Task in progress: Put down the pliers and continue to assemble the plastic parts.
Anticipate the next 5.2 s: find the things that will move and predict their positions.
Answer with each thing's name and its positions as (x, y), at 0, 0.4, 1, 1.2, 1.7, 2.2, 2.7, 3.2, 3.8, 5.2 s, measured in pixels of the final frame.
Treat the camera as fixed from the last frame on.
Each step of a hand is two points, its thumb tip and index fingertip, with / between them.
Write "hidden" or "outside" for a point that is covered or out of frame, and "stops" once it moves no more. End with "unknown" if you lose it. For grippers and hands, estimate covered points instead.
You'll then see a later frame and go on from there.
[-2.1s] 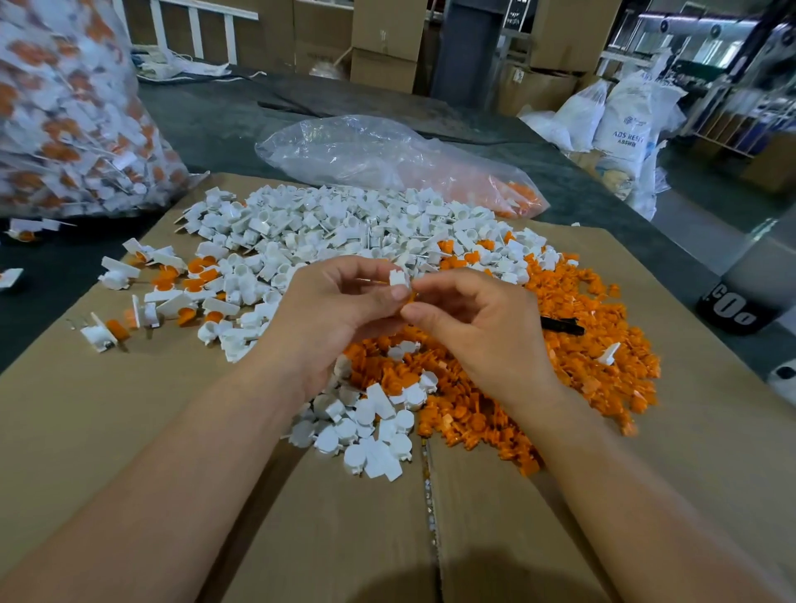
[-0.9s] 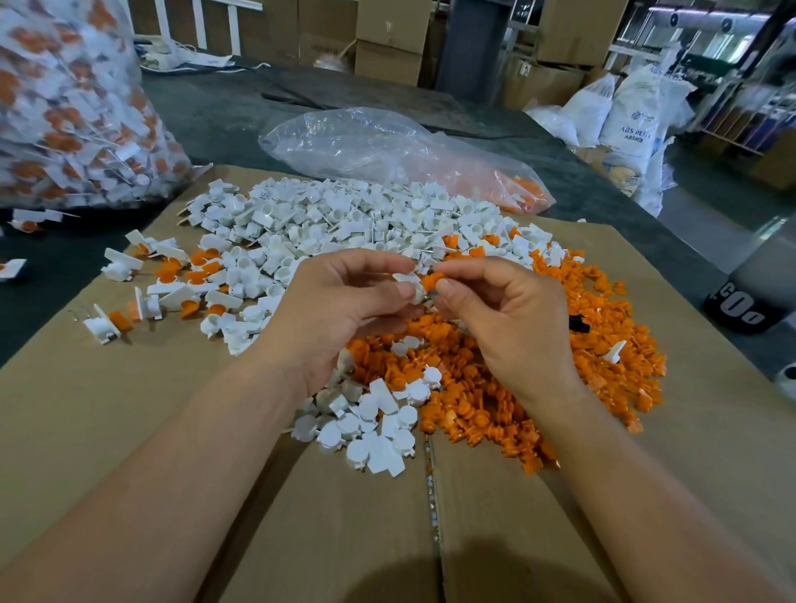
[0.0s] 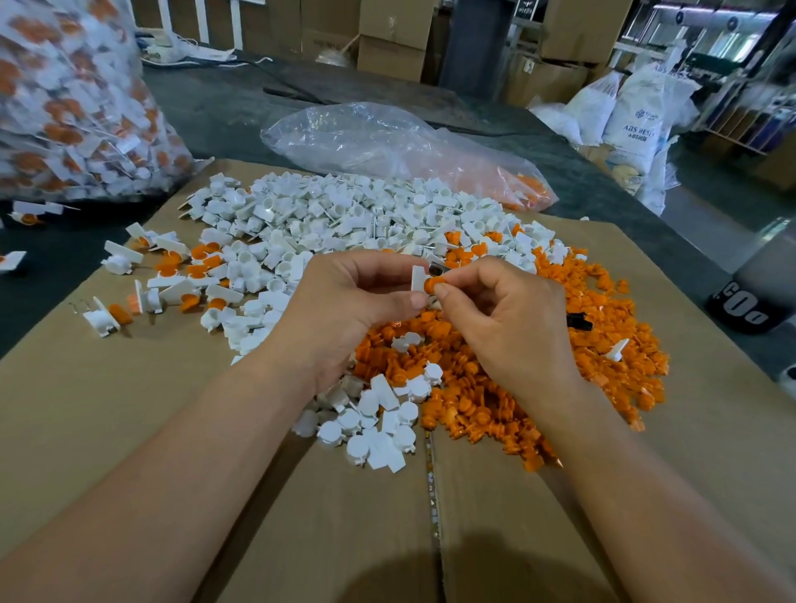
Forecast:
white plastic part: (418, 281) (420, 283) (425, 299) (426, 302) (430, 304) (422, 284) (408, 270) (415, 281) stops
orange plastic cap: (433, 285) (434, 286) (441, 298) (439, 300) (434, 296) (429, 290) (424, 284) (432, 282) (423, 291) (424, 291)
left hand: (432, 308)/(433, 269) (433, 311)/(432, 273) (438, 324)/(445, 281) (441, 321)/(448, 281) (448, 324)/(450, 283) (427, 304)/(435, 283) (415, 289)/(427, 272) (422, 291)/(438, 279) (421, 303)/(424, 278) (419, 297)/(412, 283)
right hand: (435, 280)/(433, 282) (432, 281)/(434, 290) (430, 295)/(437, 310) (430, 297)/(437, 314) (432, 301)/(440, 318) (424, 285)/(437, 307) (414, 302)/(425, 240) (429, 288)/(436, 237) (415, 299)/(418, 258) (414, 304)/(421, 248)

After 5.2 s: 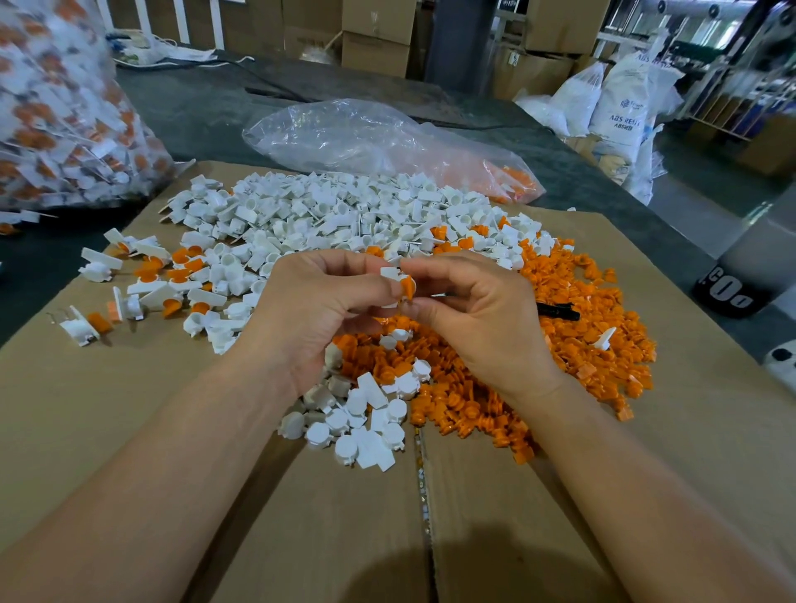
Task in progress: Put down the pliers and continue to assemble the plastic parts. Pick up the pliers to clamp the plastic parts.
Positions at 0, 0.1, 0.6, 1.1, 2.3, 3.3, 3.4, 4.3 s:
pliers with red and black handles: (555, 311) (555, 311) (555, 311) (555, 311) (461, 309) (479, 240) (466, 246) (435, 275)
white plastic part: (392, 277) (391, 279) (389, 280) (386, 279) (382, 274) (354, 245) stops
orange plastic cap: (408, 287) (408, 288) (404, 288) (405, 289) (396, 277) (371, 240) stops
left hand: (404, 293)/(395, 280) (405, 296)/(396, 283) (401, 296)/(397, 287) (400, 297)/(401, 289) (393, 285)/(388, 275) (374, 250)/(368, 246) stops
right hand: (399, 300)/(403, 244) (399, 298)/(397, 251) (400, 307)/(399, 247) (399, 295)/(403, 239) (458, 361)/(476, 277) (470, 264)/(477, 240) (459, 272)/(464, 231) (430, 306)/(442, 293)

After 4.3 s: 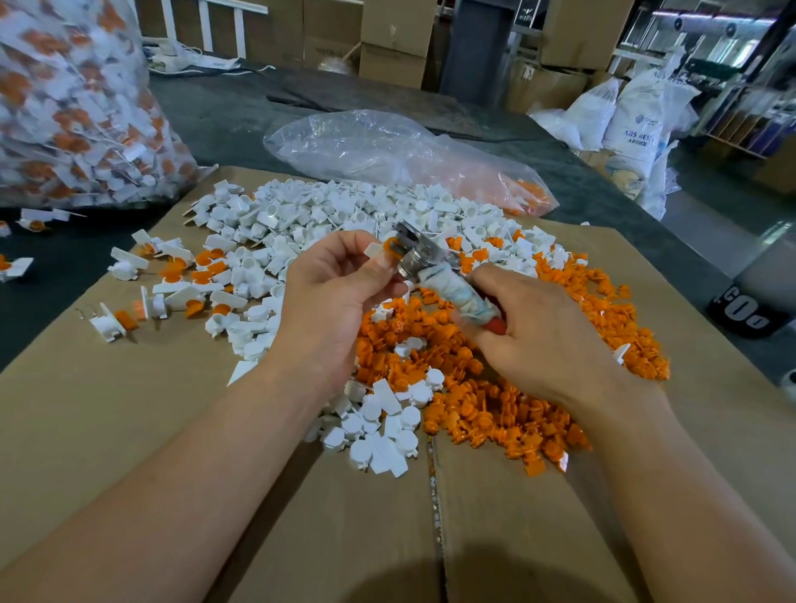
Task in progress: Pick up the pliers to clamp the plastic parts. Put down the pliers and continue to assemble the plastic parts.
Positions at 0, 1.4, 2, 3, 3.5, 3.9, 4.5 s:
pliers with red and black handles: (453, 286) (458, 276) (471, 286) (465, 301) (565, 316) stops
white plastic part: (376, 251) (339, 236) (149, 296) stops
orange plastic cap: (391, 247) (325, 229) (135, 284) stops
white plastic part: hidden hidden hidden hidden (333, 279) (345, 289) (383, 292)
left hand: (393, 259)/(391, 255) (339, 239)/(336, 237) (272, 230)/(278, 224) (307, 288)/(328, 287) (350, 275)/(345, 255) (344, 265)/(356, 259) (391, 315)/(391, 287)
right hand: (445, 316)/(458, 304) (444, 303)/(468, 249) (449, 313)/(490, 260) (448, 322)/(483, 277) (397, 349)/(405, 343) (421, 318)/(420, 327) (428, 294)/(418, 295)

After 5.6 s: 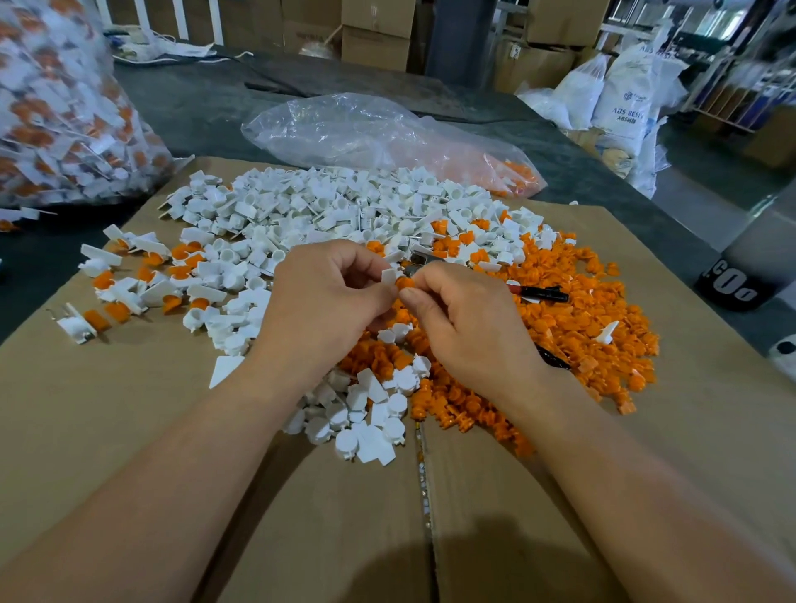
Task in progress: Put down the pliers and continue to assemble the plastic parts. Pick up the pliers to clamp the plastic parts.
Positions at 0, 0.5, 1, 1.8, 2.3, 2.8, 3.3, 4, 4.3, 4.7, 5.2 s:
pliers with red and black handles: (529, 292) (529, 292) (529, 292) (529, 292) (529, 292) (529, 292) (529, 292) (529, 292) (529, 292) (453, 293) (453, 292)
orange plastic cap: (404, 283) (400, 280) (403, 286) (399, 289) (397, 283) (405, 286) (406, 287) (406, 290) (402, 283) (396, 273) (391, 271)
left hand: (397, 280)/(396, 284) (391, 295)/(390, 287) (400, 307)/(397, 297) (396, 301)/(393, 295) (394, 296)/(386, 291) (401, 295)/(402, 296) (400, 298)/(399, 293) (402, 300)/(406, 299) (397, 292)/(395, 288) (392, 285)/(386, 278) (390, 283)/(384, 273)
right hand: (400, 286)/(415, 307) (400, 287)/(398, 249) (401, 291)/(402, 260) (395, 295)/(395, 261) (394, 296)/(390, 256) (395, 296)/(395, 246) (394, 297)/(397, 256) (397, 296)/(392, 276) (400, 291)/(401, 253) (454, 333)/(470, 263) (467, 330)/(477, 251)

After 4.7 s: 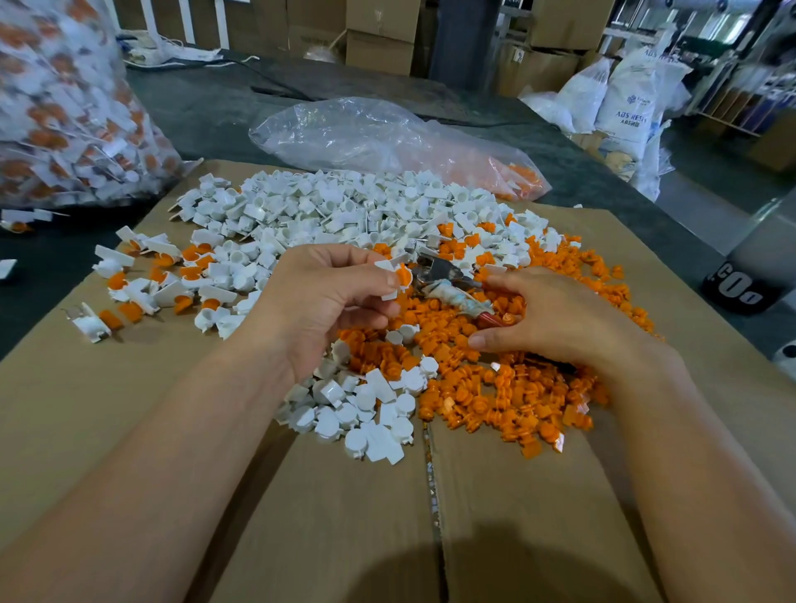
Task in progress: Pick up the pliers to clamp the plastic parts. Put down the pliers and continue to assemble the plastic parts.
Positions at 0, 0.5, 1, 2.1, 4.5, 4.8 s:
pliers with red and black handles: (460, 295) (460, 293) (495, 228) (439, 266) (449, 285) (450, 286)
white plastic part: (388, 272) (385, 271) (368, 242) (355, 225) hidden hidden
orange plastic cap: (404, 275) (400, 273) (387, 245) (376, 224) hidden hidden
left hand: (400, 287)/(395, 279) (399, 284)/(393, 275) (386, 251)/(377, 247) (376, 233)/(366, 232) (214, 211)/(221, 214) (333, 277)/(334, 267)
right hand: (461, 334)/(476, 265) (473, 332)/(483, 254) (499, 252)/(507, 222) (432, 295)/(447, 292) (438, 308)/(472, 269) (439, 302)/(471, 268)

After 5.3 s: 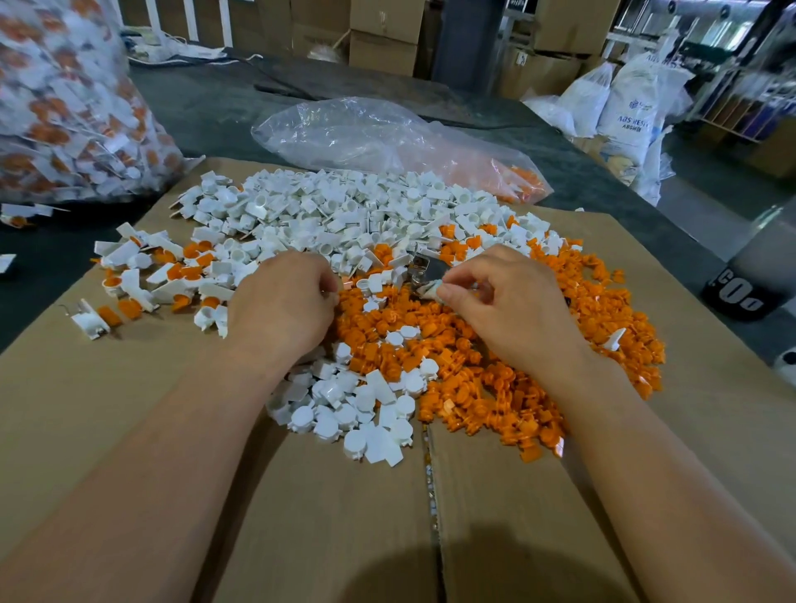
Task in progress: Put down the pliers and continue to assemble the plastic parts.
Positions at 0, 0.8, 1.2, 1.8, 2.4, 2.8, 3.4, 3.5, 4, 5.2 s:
white plastic part: hidden (344, 258) (364, 258) (400, 283) (403, 291) (407, 309) (410, 312) (409, 309) (404, 300) (412, 268)
orange plastic cap: hidden hidden hidden (425, 284) (417, 300) (420, 316) (422, 317) (421, 316) hidden (420, 283)
left hand: (328, 284)/(339, 289) (348, 259)/(356, 241) (372, 279)/(372, 227) (410, 313)/(419, 268) (417, 324)/(425, 279) (427, 340)/(430, 304) (428, 344)/(430, 305) (427, 345)/(432, 304) (417, 325)/(439, 299) (413, 285)/(420, 260)
right hand: (435, 281)/(436, 277) (421, 315)/(409, 308) (425, 320)/(408, 303) (415, 291)/(413, 256) (416, 296)/(406, 261) (423, 311)/(401, 287) (419, 315)/(411, 294) (418, 314)/(414, 299) (422, 305)/(407, 292) (411, 290)/(416, 260)

